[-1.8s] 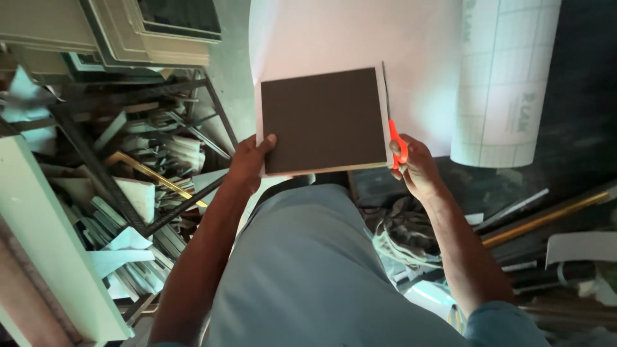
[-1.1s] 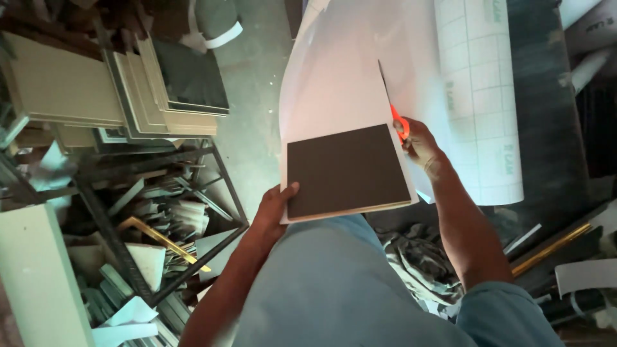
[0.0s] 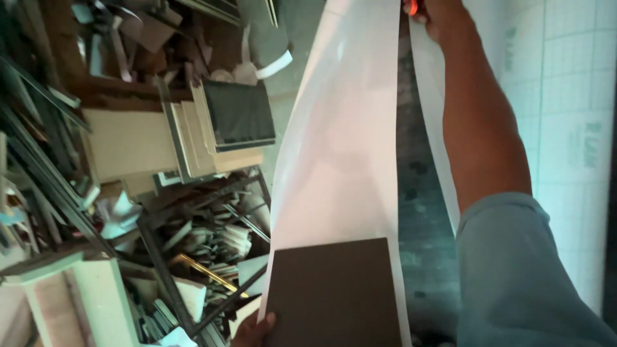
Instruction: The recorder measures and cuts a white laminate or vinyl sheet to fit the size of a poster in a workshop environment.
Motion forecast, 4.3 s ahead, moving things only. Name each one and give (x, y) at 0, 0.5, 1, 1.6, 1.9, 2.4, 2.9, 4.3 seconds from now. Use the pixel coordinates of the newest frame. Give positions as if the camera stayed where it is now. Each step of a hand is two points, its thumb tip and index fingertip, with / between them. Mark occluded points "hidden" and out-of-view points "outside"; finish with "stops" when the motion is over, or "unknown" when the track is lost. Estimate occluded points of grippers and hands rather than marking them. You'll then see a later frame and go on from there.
orange-handled scissors: (413, 7) outside (397, 11) (539, 210) (469, 231) (444, 274) (431, 310) (471, 277)
dark-backed poster board: (334, 297) hidden hidden (428, 180) (467, 183) (577, 302) stops
long white laminate strip: (342, 135) hidden hidden (371, 48) (378, 27) (376, 63) (423, 102) (460, 113)
right hand: outside outside (391, 5)/(394, 12) (543, 225)/(531, 210) (454, 254)/(459, 243) (430, 300)/(431, 289) (427, 331)/(423, 319) (466, 292)/(456, 283)

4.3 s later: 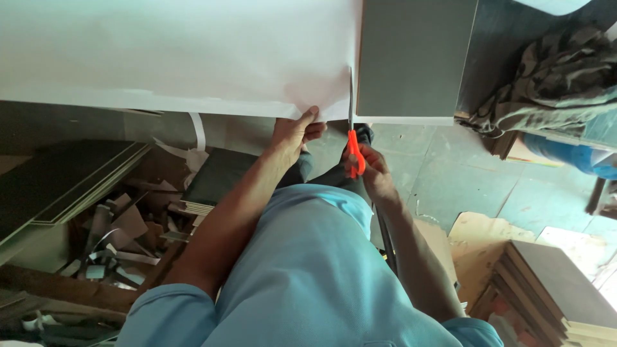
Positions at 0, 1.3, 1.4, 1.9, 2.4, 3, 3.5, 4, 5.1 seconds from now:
orange-handled scissors: (353, 138) (360, 76) (360, 71) (352, 67) (368, 86) (471, 95) (469, 126) stops
dark-backed poster board: (415, 56) (415, 56) (415, 56) (415, 56) (415, 56) (415, 63) (407, 78) (445, 81) (445, 81)
long white laminate strip: (178, 53) (204, 41) (203, 39) (166, 36) (175, 31) outside stops
left hand: (315, 108)/(316, 113) (313, 109)/(312, 107) (313, 109)/(312, 107) (308, 110)/(307, 112) (307, 109)/(306, 110) (350, 105)/(351, 105) (351, 122)/(340, 116) (527, 113)/(513, 100) outside
right hand: (353, 155)/(347, 155) (356, 87)/(348, 97) (356, 82)/(349, 90) (346, 75)/(344, 88) (365, 99)/(362, 104) (458, 119)/(460, 114) outside outside outside

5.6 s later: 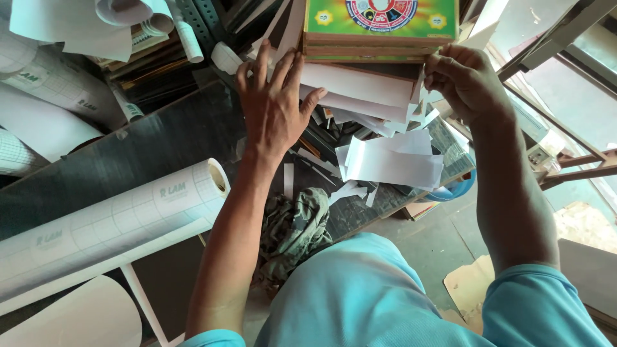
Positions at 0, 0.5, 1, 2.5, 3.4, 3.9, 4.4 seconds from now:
dark-backed poster board: (169, 284) (169, 284) (169, 284) (169, 284) (194, 307) (185, 332) (148, 332)
stack of green poster boards: (381, 24) (405, 23) (417, 34) (342, 116) (197, 116) (195, 127) (208, 129)
left hand: (325, 90)/(297, 56) (323, 94)/(294, 58) (323, 96)/(289, 59) (273, 159)/(230, 138) (207, 345)/(213, 341) outside outside
right hand: (435, 60)/(431, 65) (508, 14)/(466, 27) (493, 27)/(471, 31) (406, 173)/(380, 138) (213, 127)/(215, 122) (210, 137)/(205, 128) (253, 167)/(251, 159)

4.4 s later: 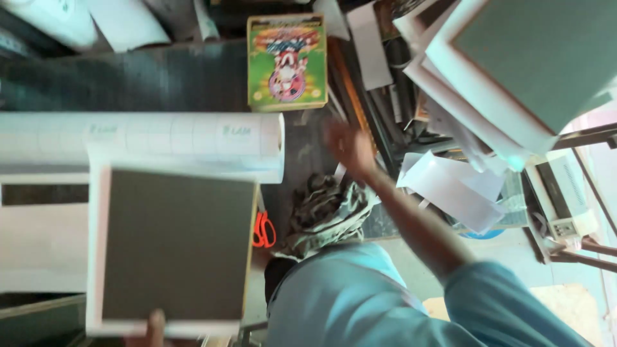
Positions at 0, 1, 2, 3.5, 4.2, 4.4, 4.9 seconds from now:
dark-backed poster board: hidden hidden (247, 97) outside (58, 300) (83, 287) (146, 262)
long white laminate strip: (43, 246) (43, 246) outside (22, 341) outside (80, 308) (80, 308)
left hand: (179, 295)/(163, 290) (399, 146)/(394, 115) (126, 304)/(111, 311) outside/(147, 330) (193, 281)/(206, 294) (122, 284)/(104, 284) (114, 268)/(100, 264)
right hand: (332, 136)/(333, 127) (352, 207)/(354, 197) (310, 104)/(320, 106) (165, 290)/(132, 300) (180, 244)/(176, 210) (192, 241)/(190, 203) (219, 246)/(230, 223)

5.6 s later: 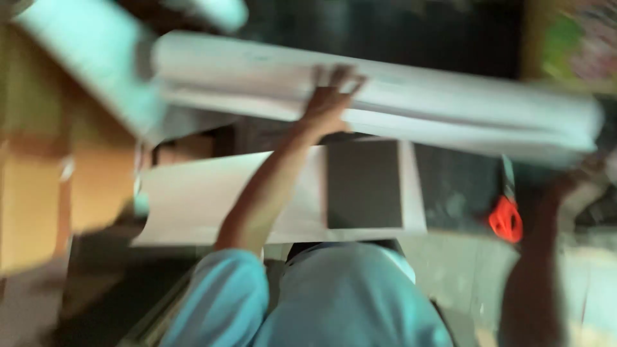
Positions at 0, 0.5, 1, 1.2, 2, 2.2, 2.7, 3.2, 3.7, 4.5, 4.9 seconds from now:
dark-backed poster board: (363, 184) (363, 184) (363, 184) (363, 184) (408, 175) (448, 148) (427, 144) (282, 172) stops
grid-printed laminate roll: (371, 92) (319, 80) (296, 65) (210, 100) stops
long white laminate strip: (280, 198) (280, 198) (280, 198) (280, 198) (330, 189) (358, 170) (360, 162) (375, 169) (375, 169) (383, 168) (400, 167)
left hand: (345, 134)/(366, 77) (310, 117)/(306, 66) (283, 81)/(254, 36) (270, 127)/(232, 107) (204, 226)/(193, 223) (248, 209)/(236, 197) (260, 196)/(248, 163) (247, 193)/(243, 163) (240, 190)/(241, 157) (240, 197)/(238, 174) (251, 262)/(249, 261)
right hand: (469, 134)/(469, 131) (531, 110)/(520, 107) unknown

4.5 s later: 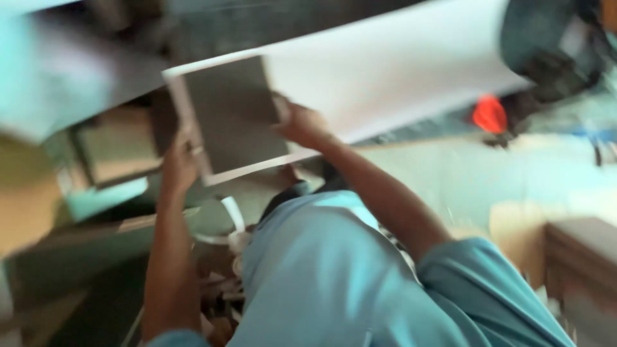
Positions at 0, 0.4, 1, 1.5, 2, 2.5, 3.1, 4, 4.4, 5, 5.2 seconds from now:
orange-handled scissors: (490, 113) (490, 113) (501, 136) (345, 223) (296, 210) (297, 199) (296, 185) (287, 136) (297, 132) (318, 148) (323, 151)
dark-backed poster board: (236, 114) (237, 114) (237, 114) (257, 114) (245, 126) (241, 127) (246, 123) (242, 134) (240, 137) (278, 93) (326, 61)
long white laminate strip: (352, 82) (370, 80) (370, 80) (369, 85) (370, 93) (376, 82) (391, 72) (411, 58) stops
left hand: (198, 150)/(188, 123) (233, 220)/(230, 220) (206, 185)/(225, 171) (232, 165)/(233, 160) (220, 172)/(220, 166) (241, 164)/(246, 158) (268, 160)/(269, 157) (263, 178)/(264, 172) (260, 182)/(261, 175) (315, 153)/(304, 136) (353, 128)/(342, 110)
right hand: (276, 127)/(283, 93) (514, 108)/(510, 106) (488, 145)/(496, 142) (369, 232)/(365, 220) (321, 216)/(310, 208) (312, 204)/(310, 204) (311, 186)/(305, 187) (294, 137)/(287, 139) (306, 136)/(303, 137) (351, 121)/(339, 116) (377, 98)/(369, 92)

